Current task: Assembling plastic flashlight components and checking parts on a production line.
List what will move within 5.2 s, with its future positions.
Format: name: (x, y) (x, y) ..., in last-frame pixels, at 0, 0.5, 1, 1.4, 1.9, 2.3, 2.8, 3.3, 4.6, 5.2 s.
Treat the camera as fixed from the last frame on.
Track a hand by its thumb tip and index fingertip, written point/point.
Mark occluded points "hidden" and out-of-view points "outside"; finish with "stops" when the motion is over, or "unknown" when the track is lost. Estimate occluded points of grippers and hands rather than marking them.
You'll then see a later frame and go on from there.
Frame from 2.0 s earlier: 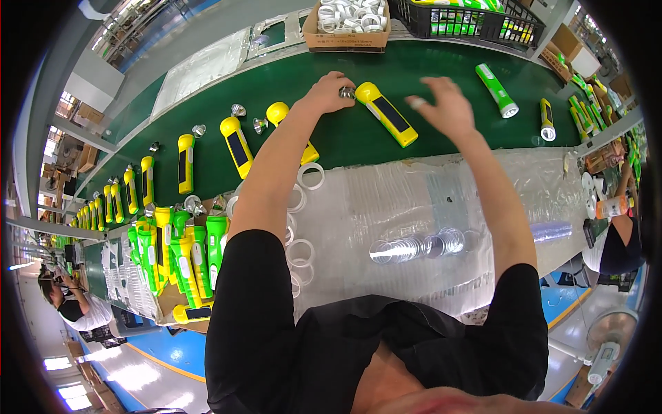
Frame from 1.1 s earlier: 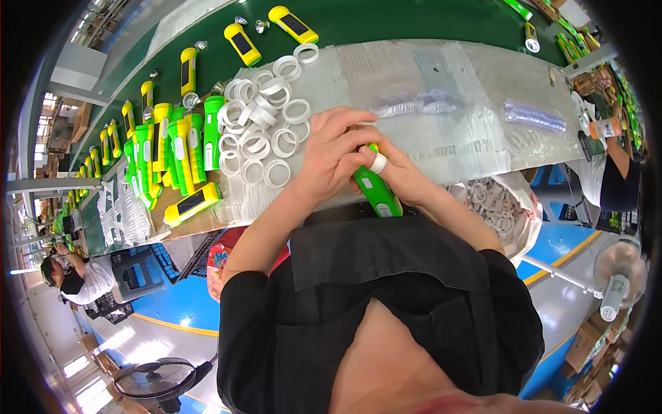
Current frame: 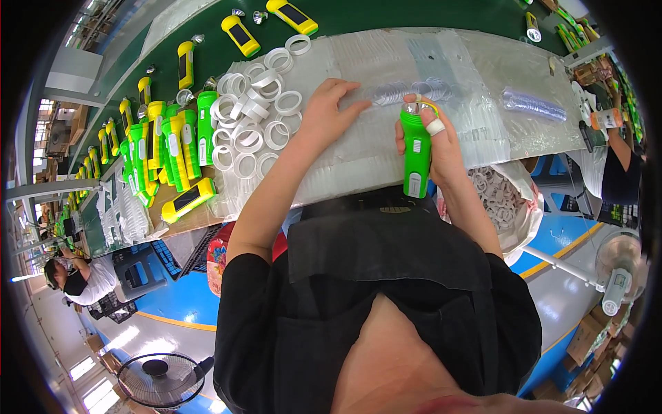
green and yellow flashlight: (417, 150) (405, 160) (380, 173) (351, 109) (337, 89) (327, 103) (332, 121) (332, 141) outside (531, 0)
green and yellow flashlight: (293, 16) (293, 16) (293, 16) (293, 16) (293, 16) (293, 16) (293, 16) (293, 16) (293, 16) outside
white plastic ring: (298, 45) (298, 45) (298, 45) (298, 45) (300, 33) (324, 67) (359, 72) (369, 68) outside (508, 1)
silver reflector cup: (416, 108) (400, 121) (379, 132) (362, 83) (340, 69) (331, 73) (364, 71) hidden hidden hidden
silver reflector cup: (260, 17) (260, 17) (260, 17) (260, 17) (260, 17) (260, 17) (260, 17) (260, 17) hidden outside
left hand: (368, 107)/(360, 85) (383, 124)/(392, 91) (366, 140)/(385, 116) (327, 48)/(311, 20) (303, 37)/(297, 22) (333, 98)/(332, 72) (372, 106)/(357, 74) (384, 96)/(369, 66) (326, 15)/outside (295, 4)/outside
right hand: (424, 106)/(401, 99) (401, 122)/(384, 110) (371, 135)/(355, 124) (360, 88)/(344, 73) (337, 72)/(327, 59) (342, 75)/(326, 57) (379, 85)/(358, 50) (369, 80)/(391, 51) outside (310, 19)/outside

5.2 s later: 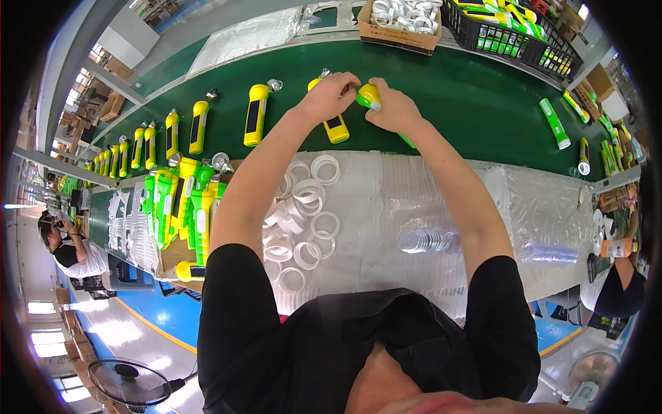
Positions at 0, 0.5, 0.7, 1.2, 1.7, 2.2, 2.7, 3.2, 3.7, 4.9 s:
green and yellow flashlight: (385, 114) (396, 325) (395, 351) (405, 353) (417, 344) (425, 313) (404, 348) (361, 365) (363, 332) (380, 320)
white plastic ring: hidden hidden hidden hidden hidden hidden hidden (319, 244) (325, 225) (400, 282)
silver reflector cup: (349, 90) (372, 155) (383, 193) (412, 315) (426, 315) (418, 320) (410, 326) (391, 312) (369, 296) (391, 320)
left hand: (354, 92)/(356, 83) (397, 239)/(391, 229) (397, 283)/(401, 271) (406, 290)/(422, 253) (402, 244)/(407, 222) (399, 250)/(403, 232) (399, 285)/(416, 265) (363, 305)/(380, 289) (330, 227)/(329, 214) (406, 279)/(403, 251)
right hand: (365, 116)/(374, 79) (386, 268)/(403, 232) (391, 297)/(394, 265) (410, 288)/(403, 264) (428, 278)/(417, 260) (453, 249)/(430, 240) (417, 291)/(405, 265) (373, 303)/(358, 284) (381, 255)/(375, 231) (418, 274)/(406, 241)

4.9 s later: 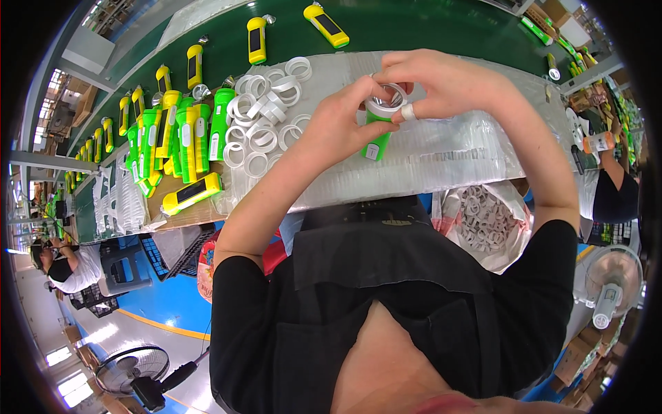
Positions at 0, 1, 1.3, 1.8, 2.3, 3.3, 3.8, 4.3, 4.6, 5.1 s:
green and yellow flashlight: (378, 132) (379, 136) (387, 163) (441, 12) (517, 22) stops
green and yellow flashlight: (327, 26) (327, 26) (327, 26) (338, 23) (395, 96) (429, 177) (437, 175) (383, 182) (361, 157) (360, 131)
white plastic ring: (386, 100) (398, 96) (447, 155) (466, 24) (503, 25) hidden hidden hidden hidden hidden
left hand: (394, 128)/(383, 96) (400, 126)/(395, 86) (405, 169)/(418, 123) (371, 40)/(357, 26) (396, 144)/(405, 117) (411, 128)/(399, 99) (404, 128)/(403, 104) (362, 145)/(383, 133) (345, 130)/(339, 94) (314, 88)/(306, 67)
right hand: (404, 115)/(383, 84) (395, 103)/(401, 79) (419, 131)/(401, 96) (457, 20)/(463, 16) (388, 63)/(378, 68) (434, 136)/(422, 126) (435, 136)/(419, 126) (369, 149)/(359, 145) (360, 128)/(346, 116) (358, 110)/(343, 94)

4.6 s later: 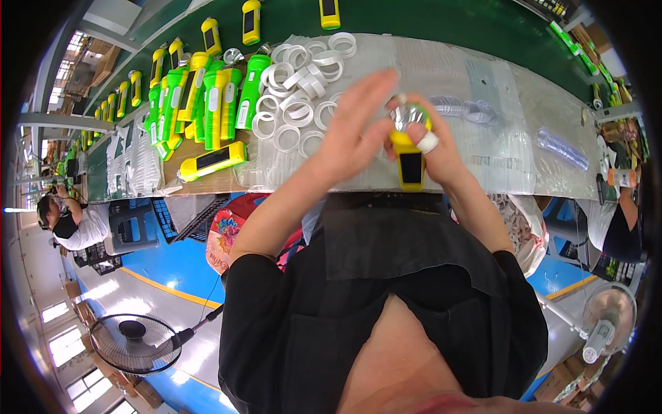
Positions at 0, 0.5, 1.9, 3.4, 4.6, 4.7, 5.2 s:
green and yellow flashlight: (410, 152) (414, 124) (424, 133) (430, 138) (445, 126) (439, 139) (448, 150)
white plastic ring: (341, 45) (350, 55) (403, 90) (446, 91) (452, 86) (432, 104) (441, 97)
left hand: (390, 118)/(390, 80) (361, 69)/(354, 45) (403, 122)/(407, 88) (451, 123)/(439, 92) (382, 82)/(382, 60) (451, 98)/(449, 80) (461, 102)/(462, 102)
right hand: (408, 119)/(393, 104) (409, 101)/(392, 80) (417, 103)/(417, 65) (438, 99)/(464, 80) (418, 128)/(425, 113) (403, 142)/(418, 117) (422, 172)/(410, 147)

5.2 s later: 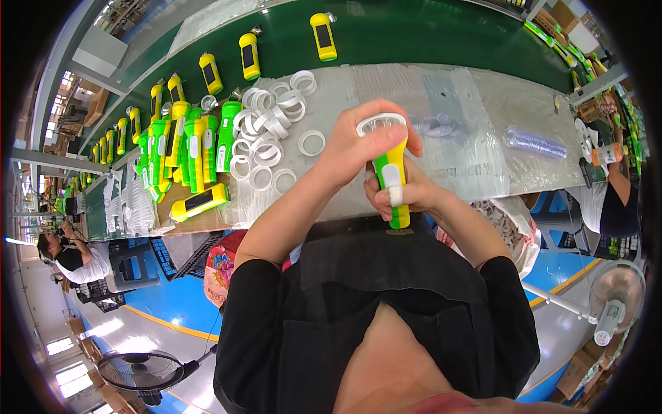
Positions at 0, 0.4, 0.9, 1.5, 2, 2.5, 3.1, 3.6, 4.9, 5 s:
green and yellow flashlight: (391, 174) (397, 54) (517, 61) stops
green and yellow flashlight: (324, 37) (324, 37) (355, 39) (379, 185) (385, 200) (409, 191) (363, 201) (359, 154) (376, 157) (376, 156)
white plastic ring: (381, 125) (386, 21) (525, 76) stops
white plastic ring: (311, 143) (311, 143) (311, 143) (311, 143) (311, 143) (311, 143) (311, 143) (315, 146) (386, 124) (387, 121)
silver reflector cup: (331, 18) (331, 18) (347, 51) (376, 121) (392, 136) (408, 152) (381, 137) (356, 124) (387, 122) (389, 117)
left hand: (399, 126)/(407, 124) (344, 39)/(335, 36) (370, 59)/(366, 45) (359, 89)/(391, 101) (378, 156)/(399, 144) (392, 140)/(393, 115) (349, 164)/(363, 153) (321, 156)/(328, 134) (392, 148)/(387, 121) (392, 144)/(386, 119)
right hand: (378, 197)/(367, 175) (401, 62)/(381, 57) (439, 46)/(437, 40) (375, 151)/(350, 153) (380, 156)/(365, 149) (415, 151)/(397, 142) (353, 161)/(340, 160) (348, 131)/(341, 113) (402, 137)/(386, 110) (394, 136)/(396, 108)

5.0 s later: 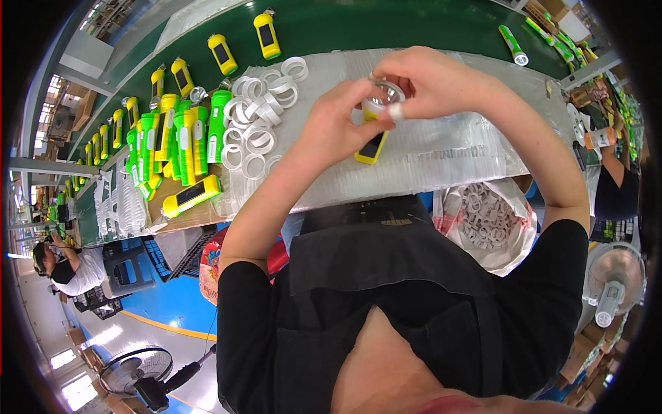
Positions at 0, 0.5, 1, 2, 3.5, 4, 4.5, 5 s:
green and yellow flashlight: (373, 134) (371, 139) (368, 141) (414, 4) (452, 18) stops
green and yellow flashlight: (267, 35) (267, 35) (267, 35) (277, 34) (391, 186) (424, 169) (381, 169) (358, 114)
white plastic ring: (384, 97) (384, 94) (379, 100) (440, 15) (465, 28) stops
left hand: (388, 123)/(381, 97) (393, 119)/(384, 92) (390, 116)/(378, 90) (300, 41)/(283, 19) (388, 148)/(397, 132) (385, 116)/(379, 92) (362, 135)/(379, 116) (304, 73)/(299, 50)
right hand: (390, 113)/(390, 86) (374, 111)/(402, 82) (374, 116)/(386, 83) (433, 6)/(445, 12) (380, 138)/(363, 133) (425, 125)/(409, 118) (363, 135)/(349, 130) (350, 83)/(341, 75)

